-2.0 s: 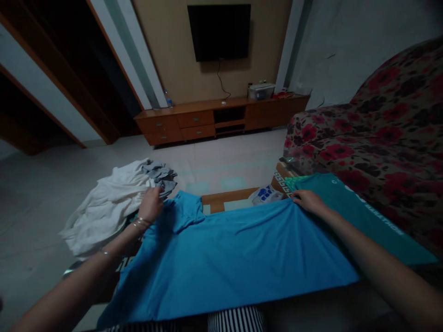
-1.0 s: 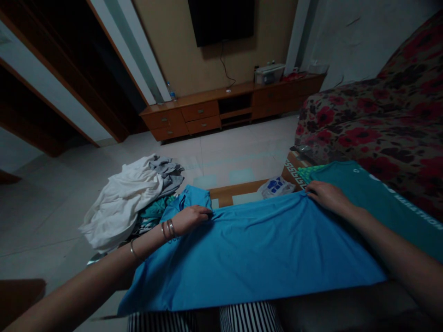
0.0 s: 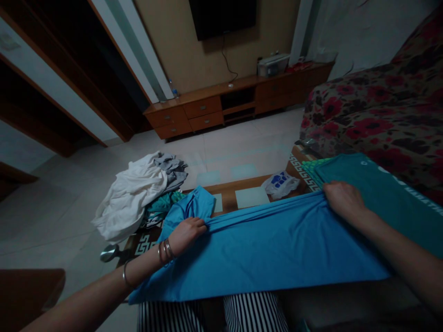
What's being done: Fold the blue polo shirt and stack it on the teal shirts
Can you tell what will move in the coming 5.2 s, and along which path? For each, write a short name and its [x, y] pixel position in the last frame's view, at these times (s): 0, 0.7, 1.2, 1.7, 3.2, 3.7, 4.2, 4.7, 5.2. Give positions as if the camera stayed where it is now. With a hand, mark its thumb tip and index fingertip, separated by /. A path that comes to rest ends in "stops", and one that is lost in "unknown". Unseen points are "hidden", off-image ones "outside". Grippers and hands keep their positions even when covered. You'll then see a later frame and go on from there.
blue polo shirt: [253, 254] [255, 247] [255, 249] [251, 249] [246, 250] [245, 247] [243, 254] [240, 255] [236, 250]
left hand: [203, 231]/[200, 237] [194, 191]/[192, 192] [216, 228]/[217, 221] [208, 202]/[207, 203] [209, 228]/[207, 236] [208, 226]/[207, 227] [200, 239]/[205, 241] [198, 242]/[204, 242] unknown
right hand: [331, 192]/[327, 196] [332, 199]/[329, 203] [332, 200]/[327, 203] [332, 199]/[327, 202] [355, 243]/[349, 243] [315, 187]/[311, 185] [362, 241]/[355, 243] [391, 308]/[386, 306] [365, 291]/[361, 278]

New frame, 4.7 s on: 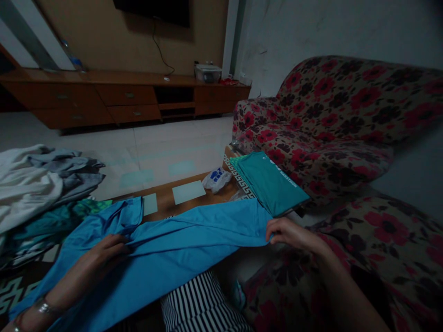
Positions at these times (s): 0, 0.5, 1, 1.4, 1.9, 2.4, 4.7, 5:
blue polo shirt: [173, 251] [171, 249] [170, 249] [167, 259] [163, 262] [148, 286] [177, 219] [177, 219]
right hand: [268, 242]/[268, 243] [261, 241]/[260, 233] unknown

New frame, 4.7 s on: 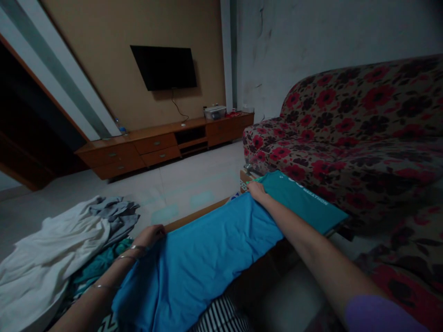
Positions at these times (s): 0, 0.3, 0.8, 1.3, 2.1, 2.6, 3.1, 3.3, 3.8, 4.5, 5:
blue polo shirt: [204, 254] [204, 254] [205, 254] [201, 258] [207, 268] [207, 295] [196, 299] [198, 318] [215, 306] [222, 282] [213, 299]
left hand: [161, 234]/[164, 234] [178, 240]/[179, 229] [184, 249]/[179, 235] [176, 296]/[173, 273] [195, 313]/[189, 283] outside/[189, 297] outside/[186, 300] outside/[187, 301] outside/[186, 302] outside/[185, 302] outside/[175, 312]
right hand: [249, 186]/[248, 187] [233, 204]/[230, 198] [240, 199]/[238, 194] [280, 225]/[267, 216] [244, 234]/[239, 225] [184, 256]/[180, 255] [104, 313]/[98, 313] [133, 294]/[128, 297] [184, 277]/[168, 278] [194, 279]/[179, 270] [159, 280]/[152, 281]

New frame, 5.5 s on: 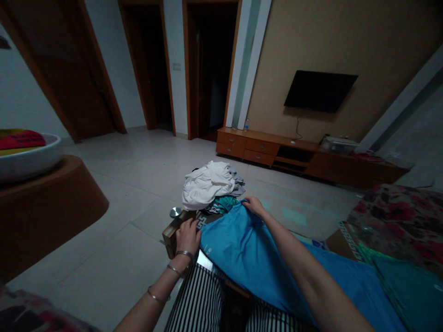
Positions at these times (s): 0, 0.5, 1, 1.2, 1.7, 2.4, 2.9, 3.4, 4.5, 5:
blue polo shirt: [287, 270] [288, 269] [289, 270] [289, 271] [288, 272] [282, 269] [280, 270] [280, 271] [276, 271] [276, 271]
left hand: [201, 230]/[200, 223] [209, 226]/[207, 222] [219, 243]/[219, 239] [221, 235]/[216, 223] [208, 224]/[211, 223] [211, 230]/[207, 227] [201, 232]/[201, 233] [201, 234]/[200, 234] [224, 215]/[221, 215] [223, 215]/[221, 214]
right hand: [243, 203]/[242, 204] [248, 209]/[244, 208] [250, 213]/[245, 211] [250, 213]/[245, 210] [248, 211]/[244, 209] [250, 202]/[246, 201] [242, 201]/[236, 199] [234, 210]/[234, 210] [246, 205]/[245, 206] [255, 203]/[254, 206]

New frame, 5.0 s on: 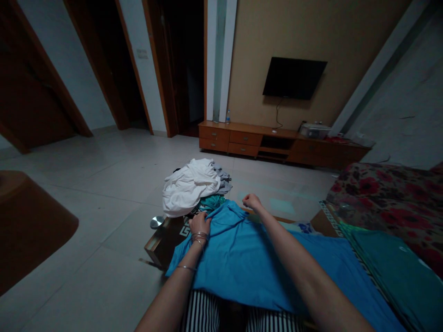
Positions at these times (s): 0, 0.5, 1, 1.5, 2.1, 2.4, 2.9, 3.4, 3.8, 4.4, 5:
blue polo shirt: [270, 267] [269, 266] [270, 267] [267, 267] [262, 261] stops
left hand: [210, 218]/[208, 217] [209, 218]/[209, 216] [209, 218]/[210, 216] [207, 213]/[207, 213] [202, 213]/[202, 214] stops
right hand: [243, 200]/[242, 203] [229, 204]/[233, 198] [239, 207]/[236, 199] [233, 194]/[231, 192] [231, 187]/[228, 189] [237, 210]/[233, 204] [232, 205]/[234, 203] unknown

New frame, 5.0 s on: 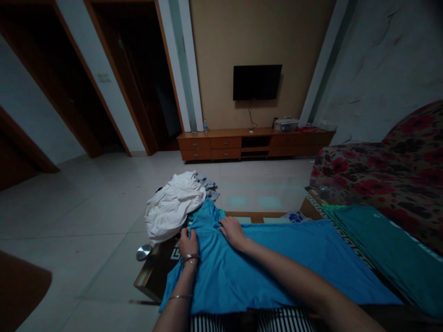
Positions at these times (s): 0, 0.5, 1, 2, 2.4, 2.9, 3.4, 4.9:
right hand: [222, 226]/[219, 224] [224, 214]/[224, 213] [230, 208]/[230, 203] [229, 209]/[232, 206] [220, 205]/[221, 206] [210, 208]/[213, 207] [211, 199]/[211, 199] [225, 208]/[229, 209]

